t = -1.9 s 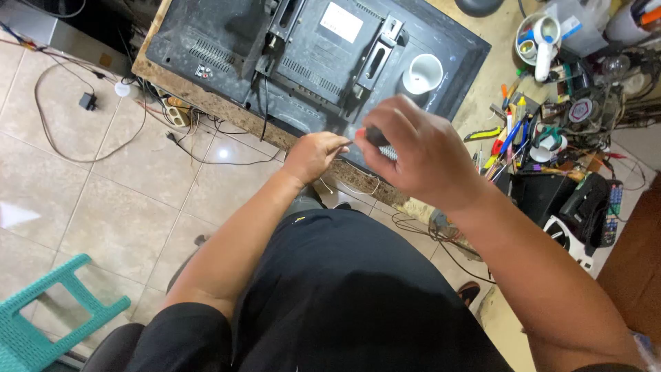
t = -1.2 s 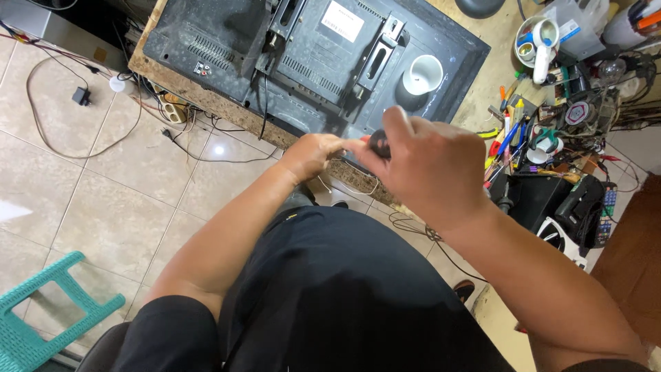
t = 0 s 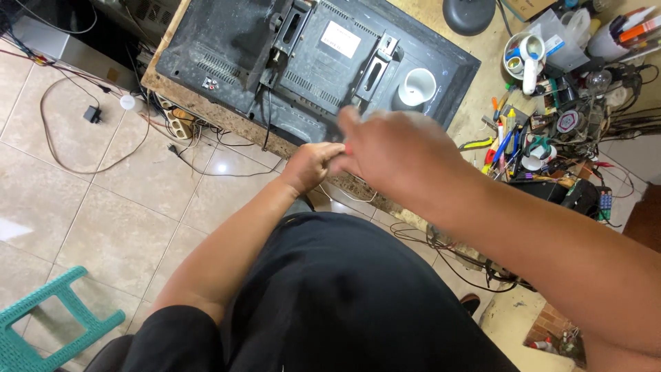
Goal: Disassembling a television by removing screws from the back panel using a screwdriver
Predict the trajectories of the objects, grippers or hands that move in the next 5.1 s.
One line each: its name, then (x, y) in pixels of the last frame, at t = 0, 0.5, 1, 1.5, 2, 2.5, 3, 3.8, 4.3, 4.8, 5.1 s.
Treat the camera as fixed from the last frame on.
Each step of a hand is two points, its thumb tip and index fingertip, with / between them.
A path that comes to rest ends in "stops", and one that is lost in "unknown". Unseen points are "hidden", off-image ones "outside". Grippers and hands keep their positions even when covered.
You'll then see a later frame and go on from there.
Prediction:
red and black screwdriver: (348, 150) (343, 155) (342, 156) (358, 147) (363, 142) (355, 151) (361, 146) (482, 145) (582, 219) (539, 215) (492, 203)
left hand: (340, 162)/(348, 148) (348, 161)/(350, 155) (331, 162)/(344, 159) (354, 162)/(356, 154) (353, 154)/(348, 152) (340, 155)/(351, 155) (342, 157)/(350, 154) (342, 159)/(350, 140) (412, 119)/(415, 119) (394, 122)/(400, 114) (382, 155)/(391, 148)
right hand: (339, 172)/(355, 142) (348, 150)/(369, 140) (368, 155)/(369, 157) (356, 179)/(332, 97) (345, 152)/(357, 147) (354, 156)/(359, 161) (354, 151)/(355, 155) (437, 143)/(432, 133) (531, 190)/(524, 179) (504, 193)/(498, 188) (462, 192)/(460, 186)

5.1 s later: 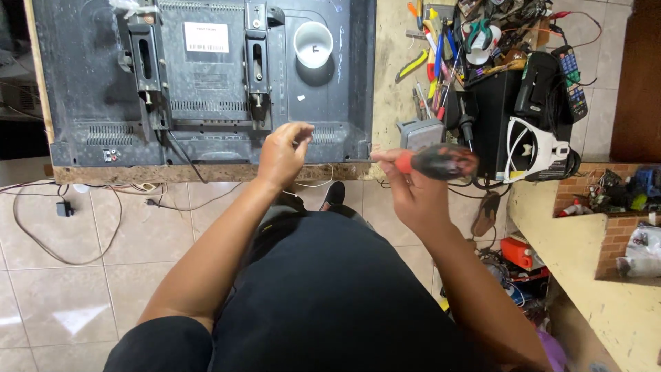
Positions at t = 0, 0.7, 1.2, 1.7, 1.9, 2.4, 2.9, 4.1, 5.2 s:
red and black screwdriver: (415, 161) (389, 179) (376, 172) (305, 205) (201, 212) outside (11, 186) (40, 182) (53, 178)
left hand: (310, 141)/(314, 131) (351, 169)/(357, 165) (350, 166)/(351, 164) (285, 201)/(287, 197) (231, 199)/(235, 193) (161, 161)/(172, 162) (158, 155)/(173, 172) (150, 160)/(142, 153) (141, 167)/(146, 150)
right hand: (382, 164)/(377, 158) (363, 178)/(367, 179) (354, 179)/(360, 173) (295, 222)/(298, 167) (211, 221)/(202, 171) outside (46, 192)/outside (43, 192)/(46, 148) (49, 172)/(57, 154)

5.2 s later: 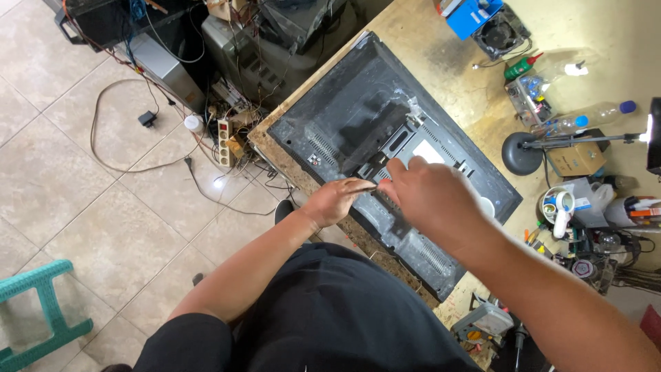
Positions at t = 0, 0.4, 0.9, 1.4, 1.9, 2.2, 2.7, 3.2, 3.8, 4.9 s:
red and black screwdriver: (380, 186) (385, 185) (378, 183) (381, 189) (383, 185) (393, 180) (520, 224) outside (600, 353) (295, 57)
left hand: (356, 194)/(372, 189) (364, 193)/(368, 189) (360, 194)/(364, 186) (352, 192)/(352, 190) (352, 193)/(351, 189) (354, 191)/(352, 181) (373, 206)/(375, 202) (473, 229)/(467, 225) (454, 297)/(462, 294) (288, 140)/(297, 140)
right hand: (386, 183)/(403, 181) (380, 204)/(425, 124) (358, 187)/(368, 188) (356, 193)/(363, 185) (360, 186)/(364, 178) (376, 182)/(372, 177) (478, 211)/(472, 205) (593, 371)/(602, 364) (567, 339)/(550, 327) (289, 70)/(293, 24)

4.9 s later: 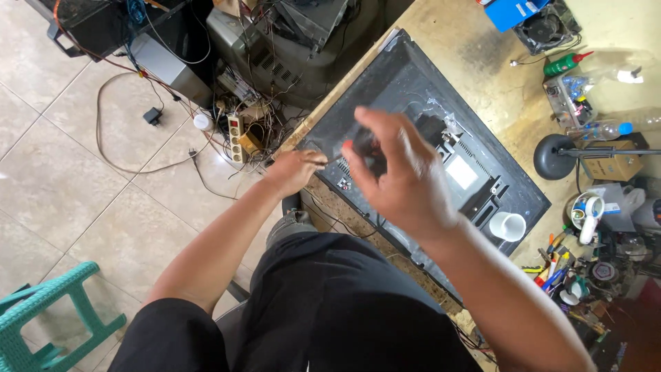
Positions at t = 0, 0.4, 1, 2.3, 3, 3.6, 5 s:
red and black screwdriver: (356, 148) (343, 177) (370, 157) (403, 126) (396, 119) (387, 146) (366, 122)
left hand: (316, 166)/(325, 165) (314, 169)/(319, 171) (321, 166)/(336, 164) (342, 152)/(355, 149) (368, 141)/(375, 139) (345, 153)/(360, 150) (345, 140)/(343, 143)
right hand: (345, 152)/(361, 123) (339, 195)/(348, 177) (375, 176)/(411, 143) (366, 115)/(423, 121) (385, 134)/(408, 60) (368, 141)/(375, 137) (375, 136)/(370, 140)

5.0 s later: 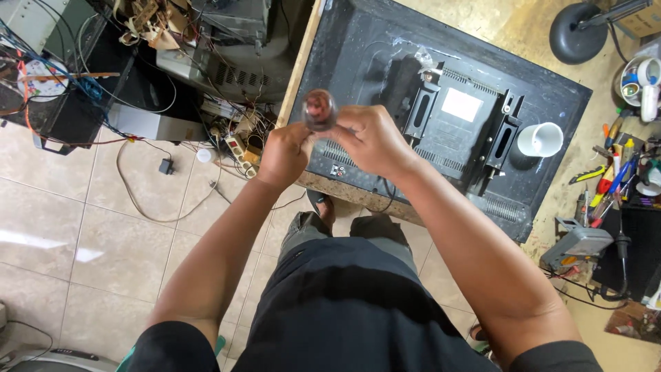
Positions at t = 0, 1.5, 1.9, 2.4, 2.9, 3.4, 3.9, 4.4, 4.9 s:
red and black screwdriver: (318, 114) (423, 131) outside outside outside outside outside outside (659, 291)
black power cord: (384, 207) (384, 207) (384, 207) (384, 207) (384, 207) (384, 207) (388, 211) (311, 173) (304, 104)
left hand: (313, 134)/(313, 138) (347, 146)/(349, 144) (385, 140)/(393, 134) (496, 157)/(505, 156) (546, 135)/(552, 127) (404, 211)/(402, 201) (400, 214)/(390, 217) (294, 175)/(278, 171) (242, 85)/(216, 69)
right hand: (322, 131)/(320, 137) (394, 138)/(386, 126) (602, 209)/(598, 202) outside outside (652, 253)/(650, 252) (642, 264)/(640, 258) (626, 266)/(626, 258) (610, 275)/(610, 266)

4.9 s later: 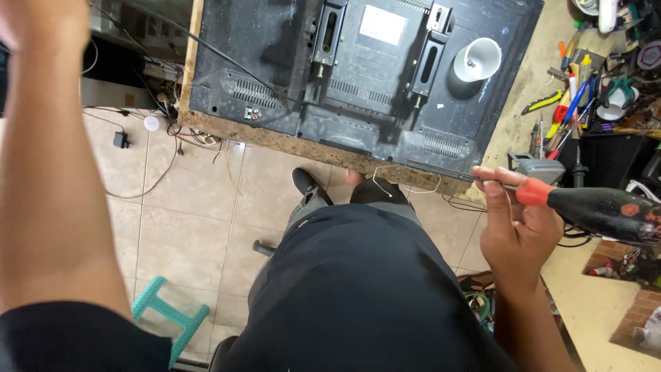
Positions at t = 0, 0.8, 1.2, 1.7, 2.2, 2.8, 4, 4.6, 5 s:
red and black screwdriver: (539, 194) (582, 169) (528, 193) (634, 231) (642, 216) outside (516, 67) (499, 68) (494, 72)
black power cord: (176, 28) (223, 135) (255, 139) stops
left hand: (103, 12)/outside (212, 123)/(162, 91) (257, 181)/(237, 172) (290, 183)/(291, 170) (375, 176)/(380, 165) (404, 134)/(384, 125) (463, 78)/(471, 65) (449, 79)/(458, 71) (450, 81)/(455, 76)
right hand: (493, 184)/(494, 175) (533, 161)/(535, 150) (485, 182)/(487, 178) (600, 212)/(601, 210) (613, 196)/(609, 194) (631, 118)/(622, 112) (533, 56)/(528, 57) (525, 54)/(521, 53) (522, 55)/(519, 57)

